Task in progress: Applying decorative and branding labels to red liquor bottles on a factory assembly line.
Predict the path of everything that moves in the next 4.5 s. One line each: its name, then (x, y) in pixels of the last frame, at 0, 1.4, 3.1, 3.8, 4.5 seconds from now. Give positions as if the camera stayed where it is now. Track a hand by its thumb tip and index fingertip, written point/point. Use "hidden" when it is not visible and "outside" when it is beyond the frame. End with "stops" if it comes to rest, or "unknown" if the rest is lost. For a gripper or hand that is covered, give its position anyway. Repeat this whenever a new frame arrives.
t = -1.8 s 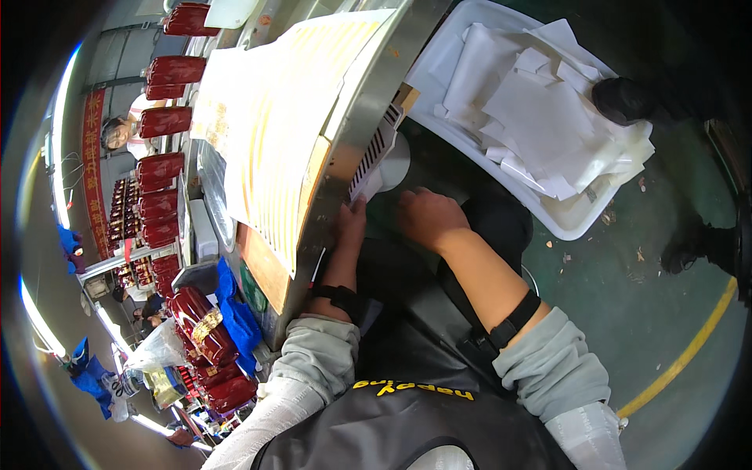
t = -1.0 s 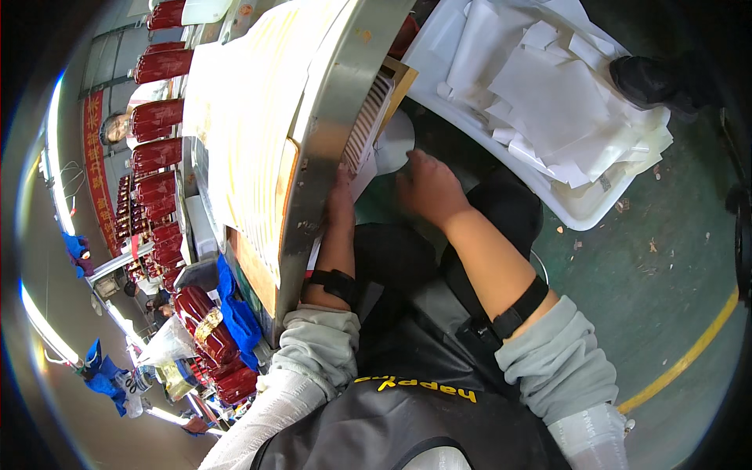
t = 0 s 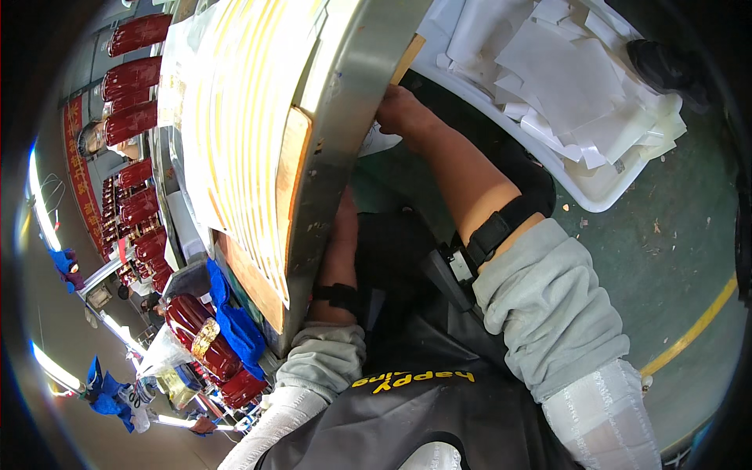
white decal sheet with rows of gold characters: hidden (384, 150) (378, 175) (376, 173) (391, 170)
left hand: (343, 177)/(329, 167) (389, 203)/(373, 177) (337, 204)/(328, 193) (331, 204)/(318, 189) (348, 238)/(356, 225)
right hand: (350, 107)/(356, 83) (395, 170)/(378, 147) (400, 152)/(384, 141) (388, 151)/(386, 142) (390, 178)/(393, 170)

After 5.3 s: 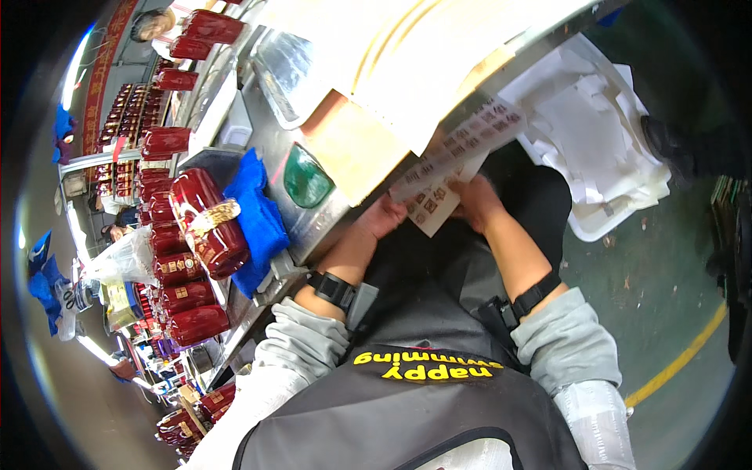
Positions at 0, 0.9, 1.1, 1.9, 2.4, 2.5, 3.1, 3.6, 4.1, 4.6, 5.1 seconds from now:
white decal sheet with rows of gold characters: (452, 162) (482, 163) (489, 164) (736, 211) outside outside outside stops
left hand: (392, 178)/(399, 180) (394, 208)/(406, 201) (428, 228)/(427, 229) (460, 227)/(487, 232) (444, 235)/(457, 234) (450, 239)/(464, 238) (458, 223)/(464, 205) (410, 247)/(408, 222) (240, 263)/(238, 246) (256, 248)/(243, 236) (254, 263)/(245, 247)
right hand: (448, 183)/(443, 176) (447, 123)/(429, 122) (535, 140)/(513, 137) (731, 299)/(740, 253) outside outside outside outside (354, 121)/(343, 98) (376, 118)/(367, 99) (346, 147)/(324, 128)

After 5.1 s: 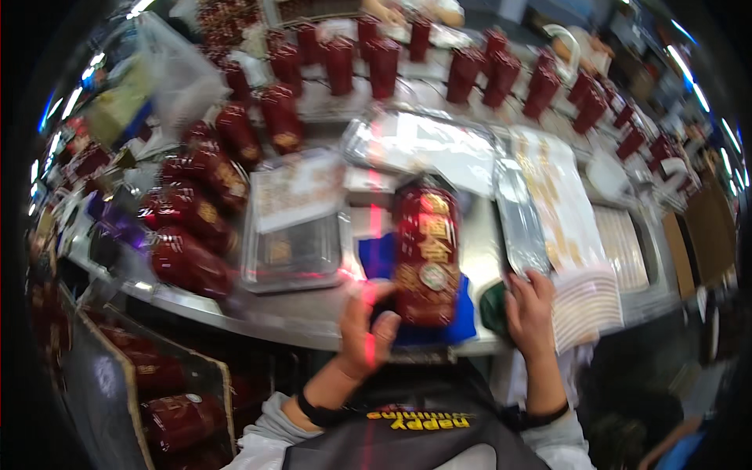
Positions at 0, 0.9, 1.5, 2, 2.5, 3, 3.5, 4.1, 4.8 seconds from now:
left hand: (397, 313)/(389, 287) (431, 330)/(405, 270) (442, 324)/(417, 259) (444, 328)/(410, 258) (436, 330)/(407, 254) (438, 337)/(404, 258) (437, 336)/(411, 258) (437, 336)/(415, 267) (436, 334)/(432, 275)
right hand: (512, 300)/(517, 279) (516, 309)/(514, 286) (512, 290)/(508, 280) (515, 299)/(506, 290) (519, 295)/(495, 280) (465, 284)/(464, 284) (471, 277)/(466, 272) (477, 288)/(481, 290) (464, 282)/(467, 282)

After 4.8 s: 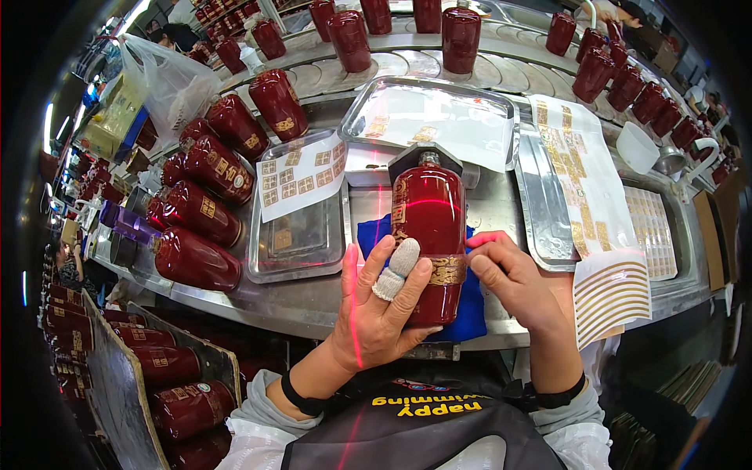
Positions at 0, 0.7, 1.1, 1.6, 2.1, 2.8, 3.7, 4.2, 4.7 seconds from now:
green plastic squeegee: hidden hidden hidden hidden hidden (511, 266) (512, 279) (495, 288) (476, 297)
gold patterned band decal: (444, 270) (444, 270) (447, 273) (449, 272) (452, 272) (438, 272) (445, 270) (413, 270) (408, 267)
right hand: (467, 267)/(472, 266) (472, 278)/(477, 272) (471, 277)/(481, 279) (476, 274)/(483, 278) (466, 274)/(471, 276) (502, 274)/(504, 229) (516, 267)/(517, 241) (454, 318)/(456, 273) (454, 331)/(445, 293)

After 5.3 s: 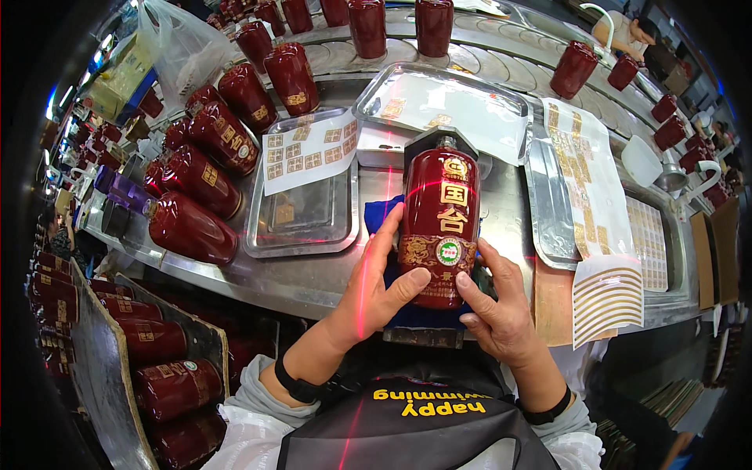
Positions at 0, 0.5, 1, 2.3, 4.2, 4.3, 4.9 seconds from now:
left hand: (428, 272)/(399, 208) (430, 263)/(403, 203) (423, 263)/(402, 201) (409, 294)/(401, 206) (422, 276)/(406, 207) (427, 274)/(403, 207) (424, 261)/(401, 206)
right hand: (456, 317)/(453, 276) (457, 316)/(454, 276) (460, 312)/(457, 272) (459, 313)/(453, 276) (455, 315)/(452, 276) (455, 314)/(452, 275) (471, 296)/(480, 270)

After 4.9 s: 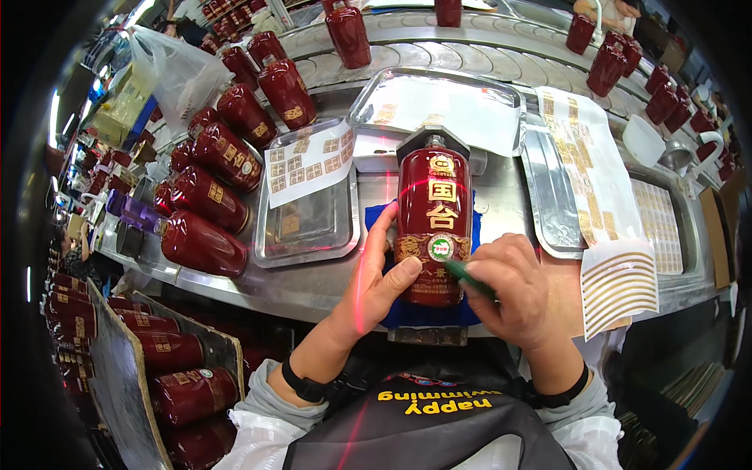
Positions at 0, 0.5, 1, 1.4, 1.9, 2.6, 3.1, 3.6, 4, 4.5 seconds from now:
green plastic squeegee: (469, 277) (470, 287) (483, 300) (470, 300) (474, 309) (449, 320) (501, 266) stops
gold patterned band decal: (410, 247) (410, 243) (410, 245) (410, 244) (413, 244) (431, 248) (448, 251) stops
left hand: (421, 259)/(399, 207) (421, 258)/(399, 204) (425, 259)/(398, 204) (414, 254)/(400, 206) (428, 309)/(435, 283) (430, 297)/(390, 227) (427, 248)/(407, 204) (411, 236)/(406, 202) (420, 234)/(418, 201) (445, 245)/(403, 192)
right hand: (471, 292)/(475, 264) (476, 301)/(475, 280) (472, 312)/(480, 292) (468, 313)/(468, 296) (474, 322)/(475, 302) (464, 329)/(448, 312) (499, 248)/(499, 245) stops

